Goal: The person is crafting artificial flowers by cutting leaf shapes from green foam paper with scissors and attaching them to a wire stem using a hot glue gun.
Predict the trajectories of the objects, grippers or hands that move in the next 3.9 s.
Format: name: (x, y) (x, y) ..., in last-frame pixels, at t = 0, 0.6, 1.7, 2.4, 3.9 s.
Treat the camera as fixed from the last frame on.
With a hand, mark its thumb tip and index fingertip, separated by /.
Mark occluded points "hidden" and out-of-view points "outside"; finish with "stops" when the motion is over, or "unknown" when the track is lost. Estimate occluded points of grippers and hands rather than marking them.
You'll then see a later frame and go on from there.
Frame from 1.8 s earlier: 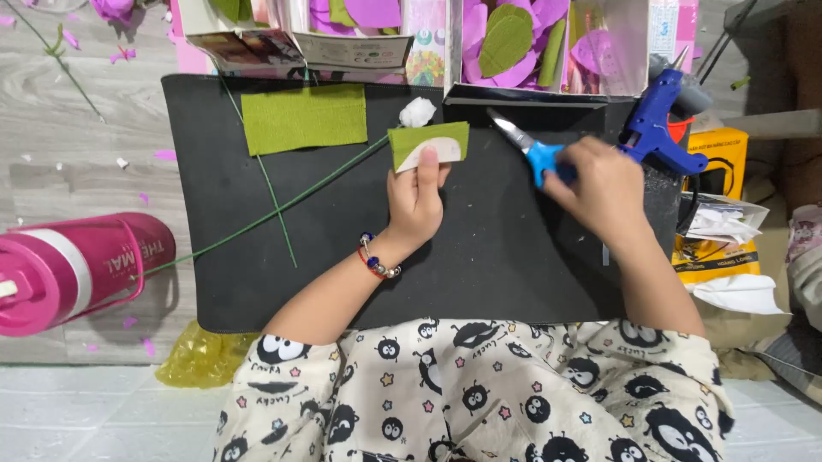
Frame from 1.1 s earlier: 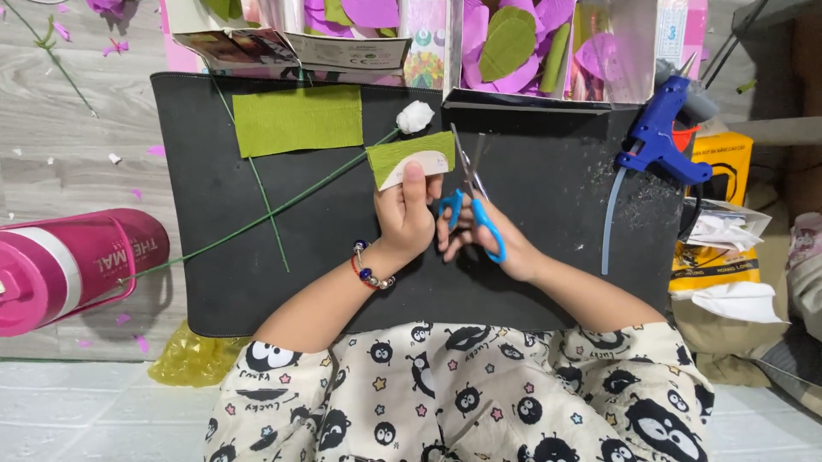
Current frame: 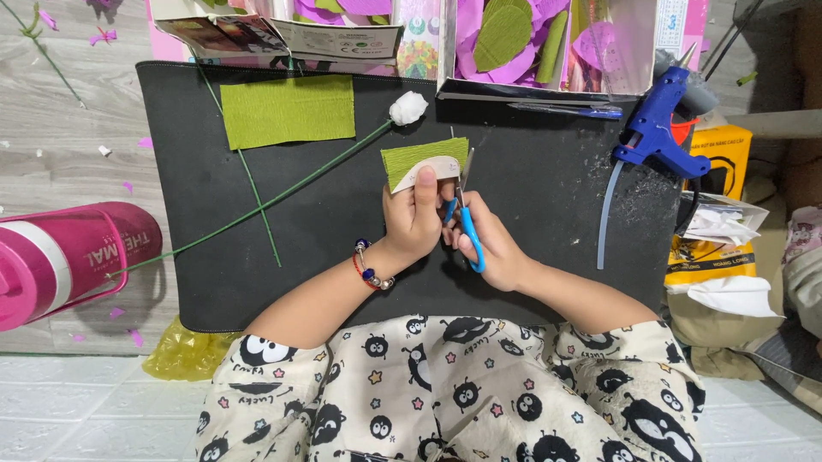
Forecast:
blue-handled scissors: (464, 212) (465, 213) (464, 206) (474, 201) (491, 204)
green paper leaf piece: (423, 155) (425, 154) (421, 146) (432, 143) (446, 143)
left hand: (422, 168)/(450, 205) (423, 168)/(452, 204) (419, 161)/(447, 202) (430, 150)/(444, 202) (440, 156)/(430, 203)
right hand: (464, 235)/(444, 213) (461, 234)/(445, 212) (457, 233)/(457, 222) (469, 230)/(470, 218) (494, 233)/(495, 224)

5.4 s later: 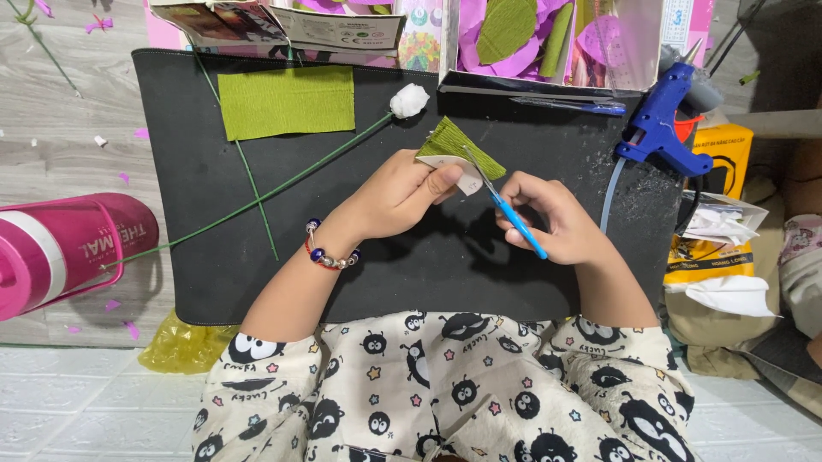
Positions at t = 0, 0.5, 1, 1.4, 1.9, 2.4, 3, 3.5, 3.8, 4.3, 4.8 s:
blue-handled scissors: (497, 199) (563, 172) (545, 205) (533, 211) (530, 217) (529, 221) (531, 205) (521, 205) (517, 202) (506, 199) (510, 200)
white leaf template: (453, 169) (443, 142) (474, 174) (473, 177) (474, 179) (475, 180) (456, 169) (435, 160) (448, 168) (459, 176) (460, 175)
green paper leaf piece: (459, 146) (448, 122) (475, 152) (474, 153) (475, 156) (476, 156) (461, 146) (436, 136) (449, 144) (461, 153) (463, 153)
left hand: (455, 164)/(441, 207) (446, 131)/(432, 186) (474, 164)/(461, 206) (473, 169)/(456, 209) (476, 173)/(459, 212) (477, 170)/(455, 214) (457, 160)/(435, 200) (433, 154)/(422, 200) (449, 155)/(434, 201) (464, 165)/(442, 205) (466, 166)/(448, 205)
right hand: (503, 233)/(504, 217) (521, 210)/(533, 175) (480, 205)/(532, 174) (478, 200)/(520, 178) (479, 206)/(520, 182) (479, 207)/(519, 184) (500, 228)/(527, 203) (516, 235)/(540, 225) (513, 234)/(536, 225) (501, 236)/(522, 224) (505, 233)/(527, 224)

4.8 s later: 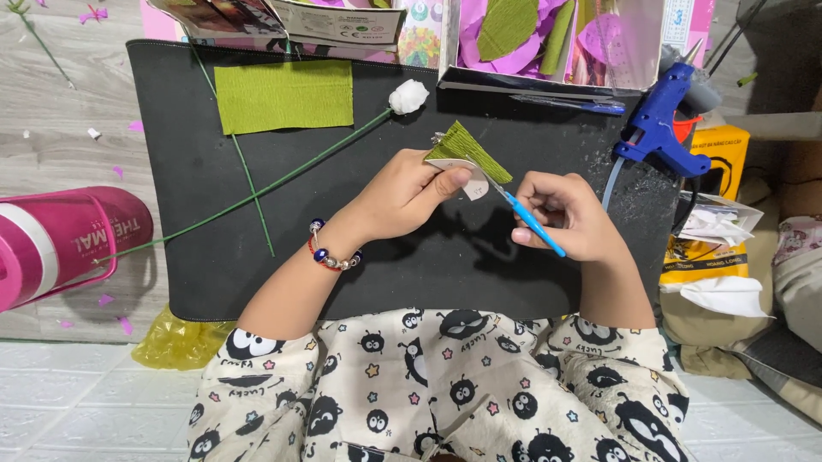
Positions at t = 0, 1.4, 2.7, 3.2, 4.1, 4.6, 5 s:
blue-handled scissors: (510, 199) (505, 199) (540, 169) (548, 173) (552, 174) (554, 166) (504, 197)
white leaf template: (461, 173) (456, 170) (467, 229) (476, 218) (480, 215) (480, 211) (431, 140)
green paper leaf piece: (465, 150) (460, 144) (481, 218) (488, 222) (490, 219) (491, 214) (443, 120)
left hand: (467, 164)/(449, 203) (461, 159)/(445, 200) (466, 227)/(436, 242) (478, 208)/(456, 226) (482, 207)/(463, 227) (481, 204)/(468, 225) (435, 140)/(428, 170)
right hand: (505, 232)/(527, 223) (502, 228)/(522, 223) (493, 221)/(492, 181) (486, 201)/(500, 189) (488, 198)/(504, 189) (490, 192)/(508, 181) (496, 237)/(497, 228)

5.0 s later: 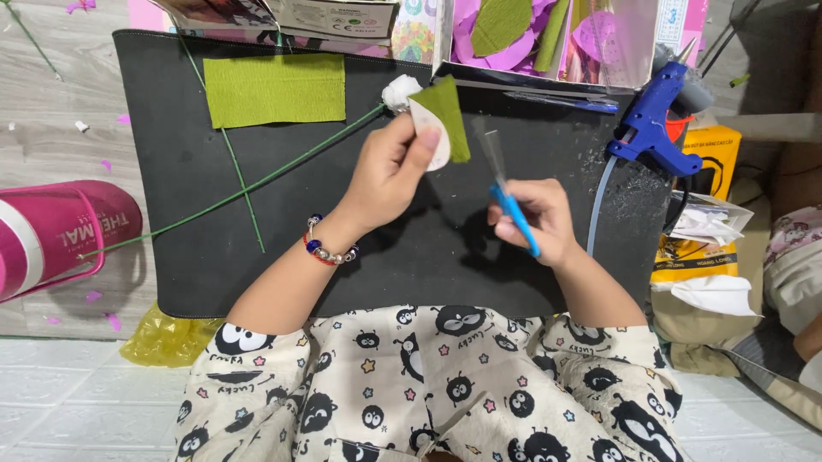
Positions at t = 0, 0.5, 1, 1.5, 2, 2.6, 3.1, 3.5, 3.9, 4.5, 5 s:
blue-handled scissors: (502, 193) (491, 198) (489, 198) (490, 196) (492, 194) (496, 193) (501, 194) (500, 194) (517, 162) (523, 161) (540, 174)
white leaf template: (430, 133) (421, 130) (434, 143) (454, 162) (453, 161) (456, 164) (465, 177) (467, 180) (464, 165) (433, 115) (444, 120)
green paper leaf piece: (443, 113) (431, 106) (446, 120) (467, 141) (465, 141) (469, 142) (471, 158) (456, 139) (441, 122) (421, 98) (434, 107)
left hand: (434, 133)/(426, 164) (424, 127)/(423, 161) (437, 141)/(434, 170) (456, 160)/(445, 188) (451, 159)/(445, 189) (455, 162)/(449, 191) (462, 174)/(449, 198) (463, 172)/(449, 203) (459, 172)/(451, 184) (435, 116)/(412, 139) (446, 123)/(419, 141)
right hand: (494, 233)/(495, 224) (483, 225)/(501, 232) (481, 226)/(498, 235) (482, 223)/(494, 230) (483, 218)/(506, 230) (488, 216)/(516, 231) (494, 220)/(520, 231) (491, 218)/(520, 232) (502, 191)/(520, 212) (534, 158)/(545, 133) (528, 126)/(561, 135)

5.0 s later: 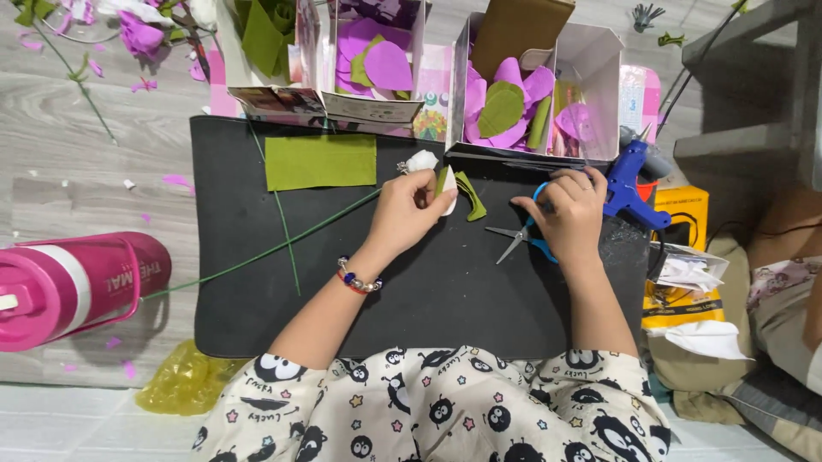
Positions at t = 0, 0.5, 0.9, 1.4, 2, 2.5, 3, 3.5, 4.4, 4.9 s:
white leaf template: (448, 191) (452, 205) (454, 217) (458, 230) stops
green paper leaf piece: (441, 182) (422, 172) (441, 174) (444, 192) (451, 209) (445, 210) (442, 212) (445, 198) (454, 208) (457, 207)
green paper scrap: (471, 196) (476, 172) (227, 146) (177, 184) stops
left hand: (450, 194)/(429, 207) (445, 189)/(423, 157) (444, 193)/(442, 173) (429, 196)/(442, 179) (452, 217)/(455, 201) (449, 215)/(449, 208) (444, 210)/(447, 213) (437, 202)/(453, 193) (448, 209)/(455, 200) (450, 210)/(454, 201)
right hand: (514, 196)/(540, 203) (494, 198)/(486, 195) (253, 181)/(232, 155) (396, 174)/(381, 145) (467, 217)/(466, 206) (455, 232)/(459, 218) (473, 210)/(464, 221) (473, 208)/(473, 202) (468, 210)/(473, 209) (470, 209)/(479, 188)

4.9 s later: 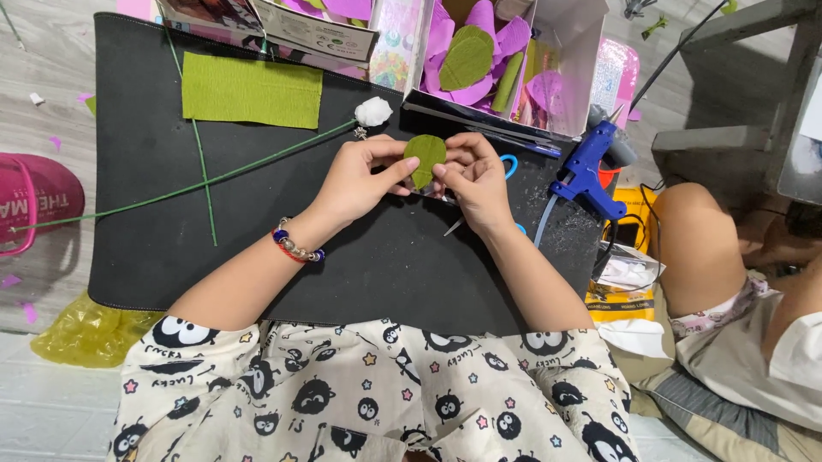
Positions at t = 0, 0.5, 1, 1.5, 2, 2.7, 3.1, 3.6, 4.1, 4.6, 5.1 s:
green paper leaf piece: (424, 160) (426, 161) (424, 160) (423, 160) (549, 183) (606, 161) (621, 149) (624, 148) (651, 147) (641, 123) (648, 130)
green paper leaf piece: hidden hidden hidden hidden hidden hidden hidden (637, 148) (646, 134) stops
left hand: (416, 160)/(420, 152) (414, 166)/(420, 148) (411, 165)/(415, 150) (414, 168)/(412, 150) (538, 191)/(541, 167) (597, 174)/(597, 148) (611, 165)/(599, 148) (614, 166)/(614, 141) (622, 156)/(628, 132) (620, 137)/(611, 128) (613, 147)/(651, 149)
right hand: (438, 165)/(450, 143) (438, 161)/(434, 151) (437, 158)/(433, 148) (439, 161)/(434, 151) (557, 180)/(568, 169) (612, 163)/(638, 135) (620, 155)/(657, 124) (616, 159)/(668, 130) (647, 145)/(695, 118) (651, 143)/(704, 131) (650, 141)/(684, 128)

